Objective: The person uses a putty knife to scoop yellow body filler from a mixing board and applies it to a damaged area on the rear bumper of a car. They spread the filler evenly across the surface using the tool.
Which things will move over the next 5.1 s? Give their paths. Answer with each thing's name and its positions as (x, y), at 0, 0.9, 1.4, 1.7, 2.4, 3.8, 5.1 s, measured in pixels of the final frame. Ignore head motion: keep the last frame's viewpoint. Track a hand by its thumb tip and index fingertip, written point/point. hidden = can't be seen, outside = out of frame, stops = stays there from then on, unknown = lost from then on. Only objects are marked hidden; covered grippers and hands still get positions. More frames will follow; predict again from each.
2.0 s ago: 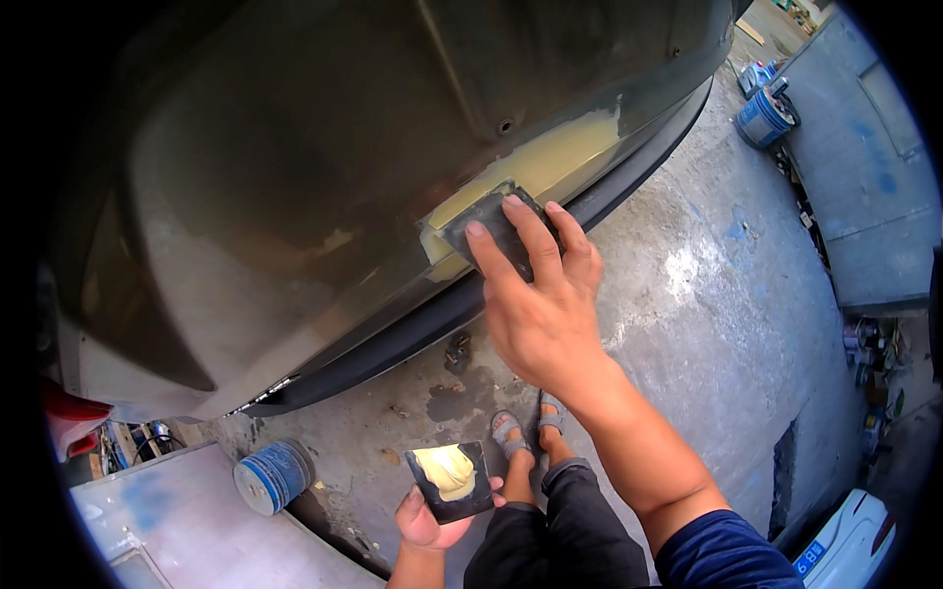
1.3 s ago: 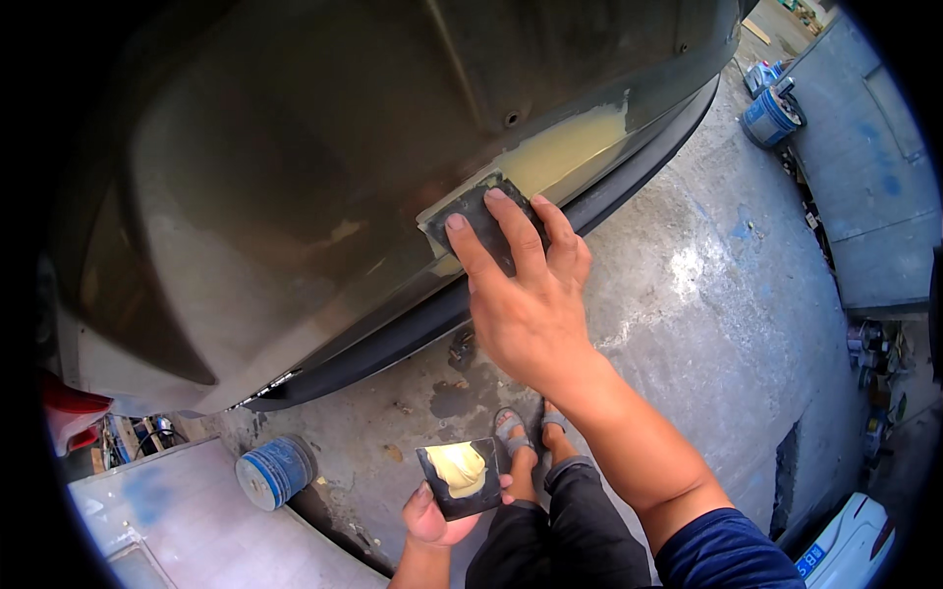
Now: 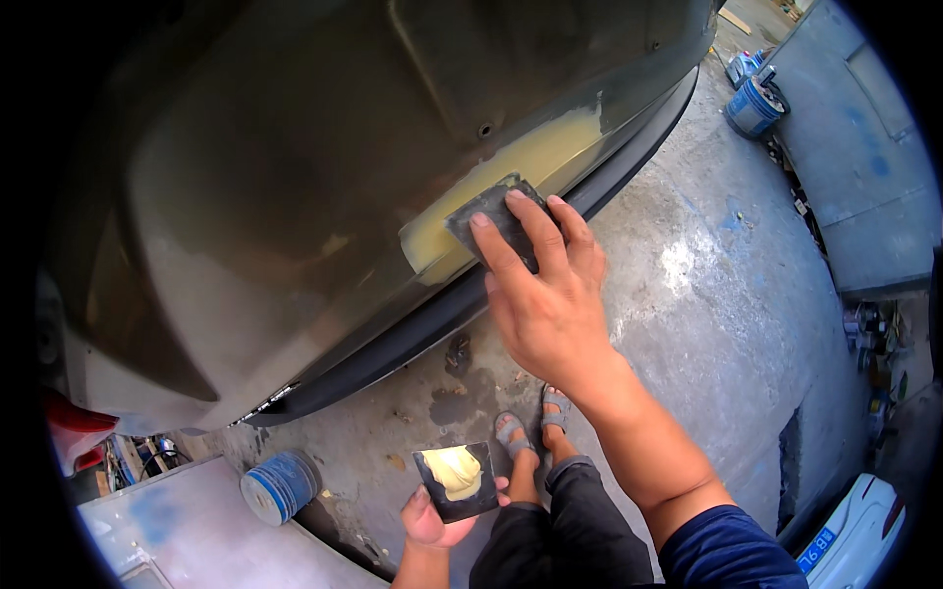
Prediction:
small dark putty spreader: (502, 227) (483, 274) (473, 274) (482, 276) (481, 281) (507, 188) (503, 391)
metal mixing board with yellow filler: (457, 480) hidden hidden hidden (458, 478) (462, 476) (414, 391)
right hand: (510, 283)/(485, 228) (491, 323)/(468, 280) (479, 319)/(456, 278) (488, 320)/(464, 279) (489, 328)/(465, 282) (513, 244)/(501, 189) (523, 441)/(500, 402)

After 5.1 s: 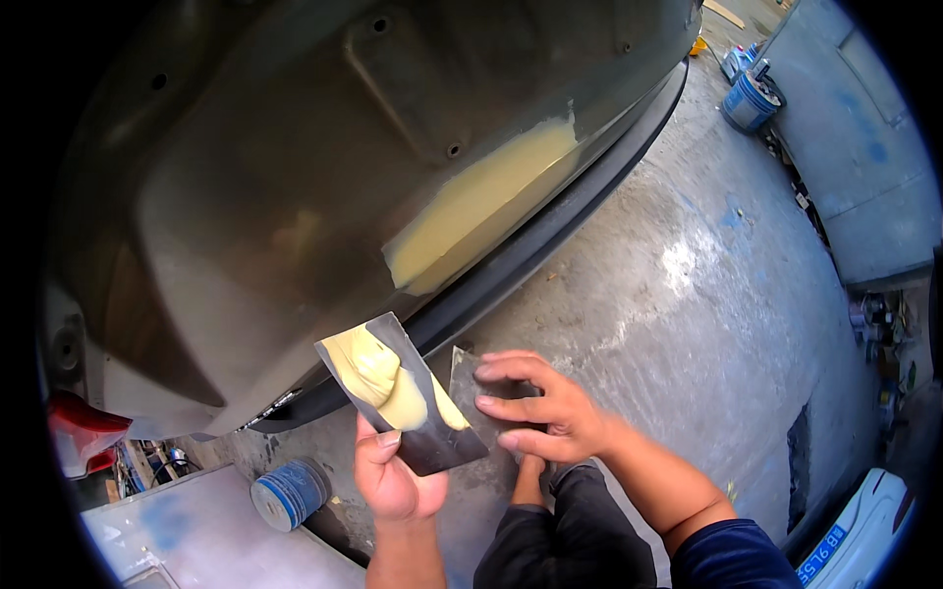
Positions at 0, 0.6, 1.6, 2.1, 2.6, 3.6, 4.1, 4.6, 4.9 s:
small dark putty spreader: (486, 395) (457, 224) (446, 262) (488, 220) (487, 268) (541, 344) (537, 306) (521, 181) (517, 182)
metal mixing board with yellow filler: (401, 395) (385, 422) (386, 428) (389, 431) (394, 427) (422, 352) (401, 353) (454, 410) (447, 411)
left hand: (390, 440)/(382, 361) (384, 474)/(369, 395) (387, 478)/(372, 402) (388, 476)/(376, 402) (392, 472)/(381, 401) (440, 410)/(417, 332) (429, 426)/(399, 353) (462, 466)/(450, 395) (455, 466)/(441, 396)
right hand: (507, 442)/(481, 405) (470, 275)/(447, 226) (455, 308)/(434, 261) (492, 274)/(474, 221) (492, 316)/(474, 268) (560, 399)/(541, 363) (554, 356)/(544, 317) (525, 233)/(519, 181) (524, 231)/(513, 184)

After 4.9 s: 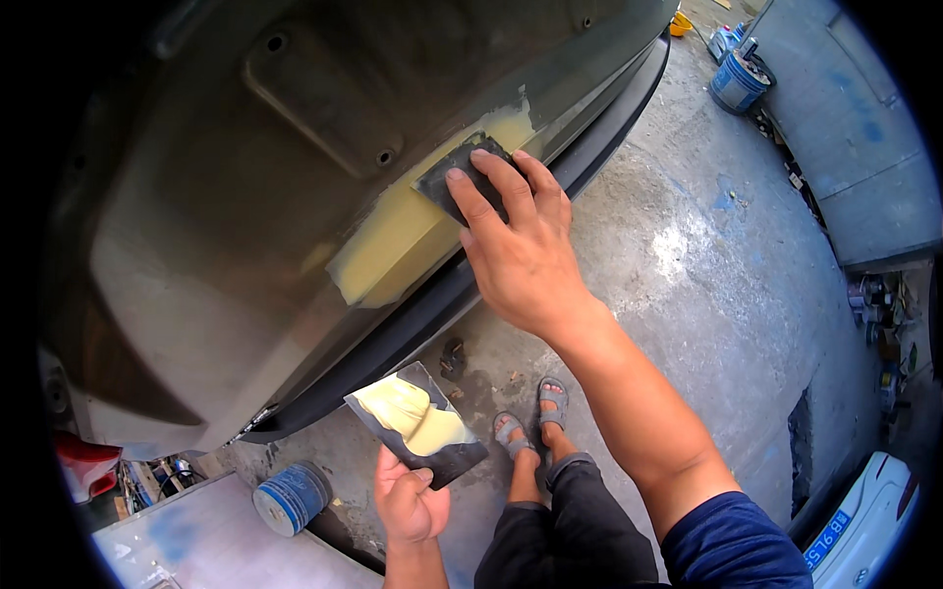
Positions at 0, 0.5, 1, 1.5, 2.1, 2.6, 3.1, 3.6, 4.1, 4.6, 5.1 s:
small dark putty spreader: (467, 183) (464, 196) (485, 235) (438, 212) (444, 220) (445, 264) (461, 185) (502, 202) (502, 188) (507, 178) (510, 143)
metal mixing board with yellow filler: (415, 424) (410, 421) (403, 420) (397, 420) (396, 420) (396, 419) (396, 417) (395, 411) (399, 409) (404, 407) (410, 404)
right hand: (479, 234)/(460, 186) (477, 250)/(452, 199) (491, 285)/(472, 239) (451, 265)/(426, 219) (460, 279)/(434, 231) (459, 311)/(435, 269) (476, 243)/(452, 192) (509, 258)/(489, 206) (514, 237)/(493, 185) (516, 231)/(498, 182) (526, 204)/(507, 152)

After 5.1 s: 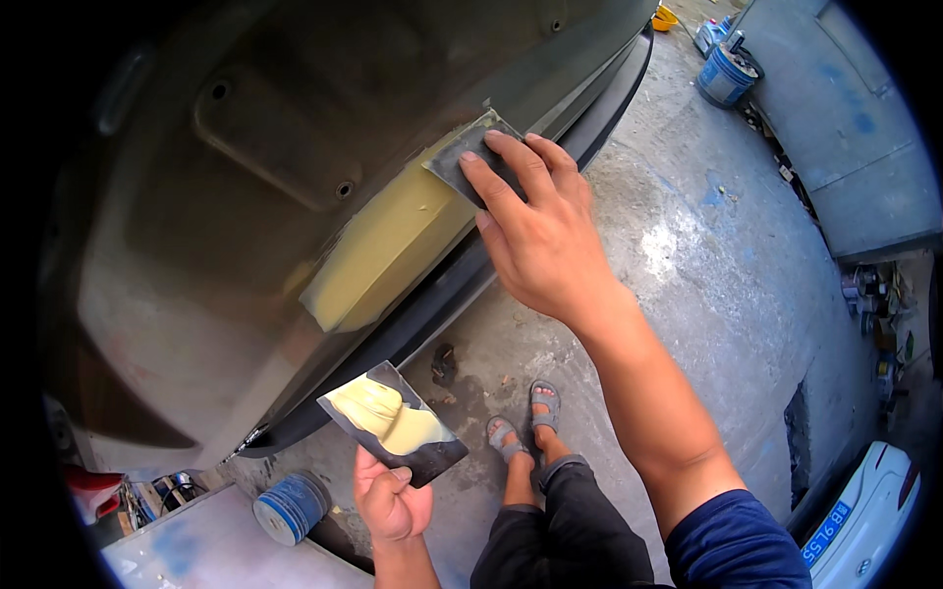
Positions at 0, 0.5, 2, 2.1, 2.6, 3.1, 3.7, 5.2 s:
small dark putty spreader: (479, 159) (490, 154) (470, 215) (473, 221) (473, 322) (481, 209) (451, 217) (437, 260)
left hand: (403, 479)/(384, 408) (403, 476)/(385, 402) (408, 478)/(389, 408) (406, 480)/(387, 409) (400, 470)/(381, 391) (386, 476)/(356, 390) (390, 477)/(367, 396) (391, 483)/(370, 405)
right hand: (498, 221)/(475, 170) (504, 217)/(483, 162) (483, 265)/(463, 223) (480, 271)/(461, 231) (488, 386)/(463, 339) (492, 269)/(472, 214) (470, 266)/(441, 222) (450, 306)/(423, 263)

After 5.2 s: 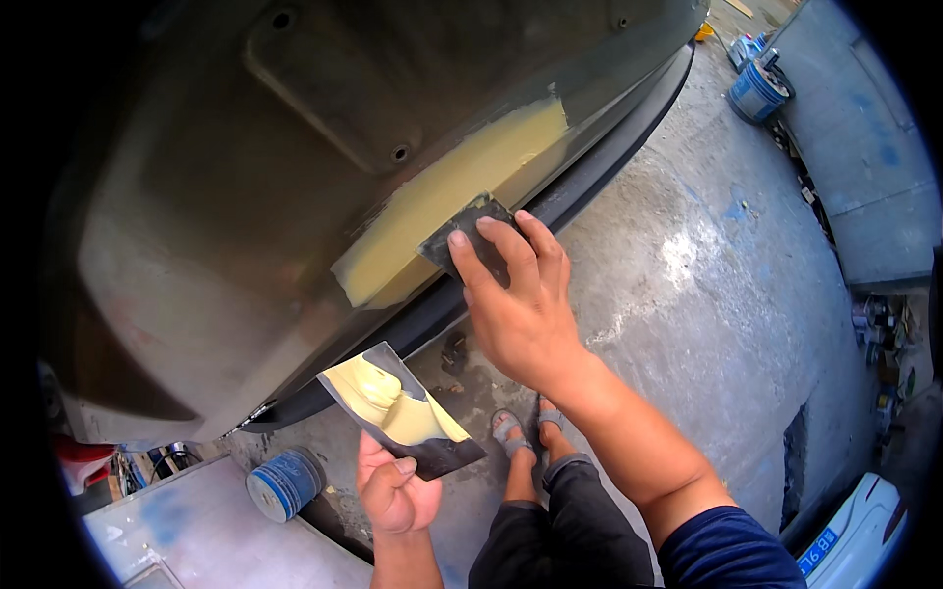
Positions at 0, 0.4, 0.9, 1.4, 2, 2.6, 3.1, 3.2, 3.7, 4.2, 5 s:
small dark putty spreader: (476, 244) (502, 403) (535, 135) (552, 212) (558, 133) (520, 409) (545, 182) (527, 155) (510, 199) (512, 348) (537, 539)
metal mixing board with yellow filler: (399, 412) (400, 403) (411, 407) (416, 396) (424, 395) (419, 383) (414, 403) (413, 405) (408, 404) (411, 399) (412, 535)
left hand: (406, 473)/(389, 390) (405, 467)/(387, 378) (416, 466)/(396, 381) (419, 457)/(403, 372) (429, 457)/(410, 368) (426, 451)/(413, 360) (420, 463)/(396, 375) (421, 465)/(397, 378) (416, 463)/(396, 380) (417, 459)/(397, 372) outside/(368, 557)
right hand: (484, 293)/(463, 246) (523, 441)/(494, 405) (538, 196)/(534, 133) (554, 273)/(549, 215) (565, 201)/(559, 137) (553, 448)/(523, 404) (545, 242)/(541, 179) (529, 222)/(518, 157) (514, 251)/(500, 196) (524, 413)/(500, 359) (559, 544)/(553, 477)

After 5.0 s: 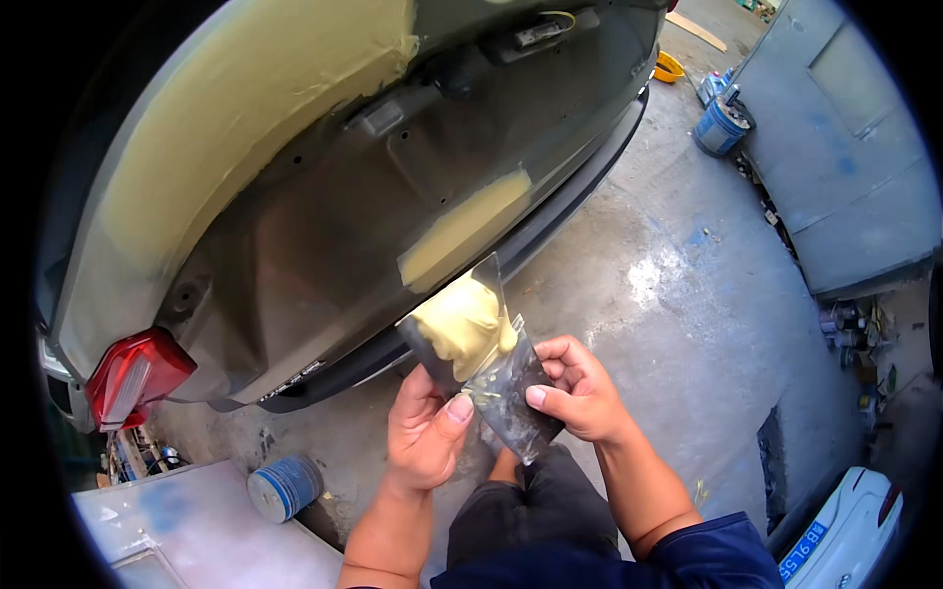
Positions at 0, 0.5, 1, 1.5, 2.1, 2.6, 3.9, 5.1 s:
small dark putty spreader: (519, 395) (552, 461) (595, 344) (470, 400) (526, 291) (459, 267) (441, 274) (447, 281)
metal mixing board with yellow filler: (464, 331) (435, 414) (417, 437) (388, 400) (328, 351) (309, 320) (312, 320) (317, 326)
left hand: (469, 415)/(444, 342) (401, 436)/(408, 384) (387, 474)/(378, 403) (384, 451)/(360, 395) (329, 377)/(301, 353) (316, 346)/(288, 330) (315, 346)/(290, 328) (323, 351)/(298, 332)
right hand: (531, 393)/(525, 356) (624, 491)/(611, 510) (587, 421)/(568, 380) (503, 452)/(474, 433) (526, 324)/(525, 294) (462, 290)/(452, 273) (441, 295)/(433, 278) (447, 299)/(436, 283)

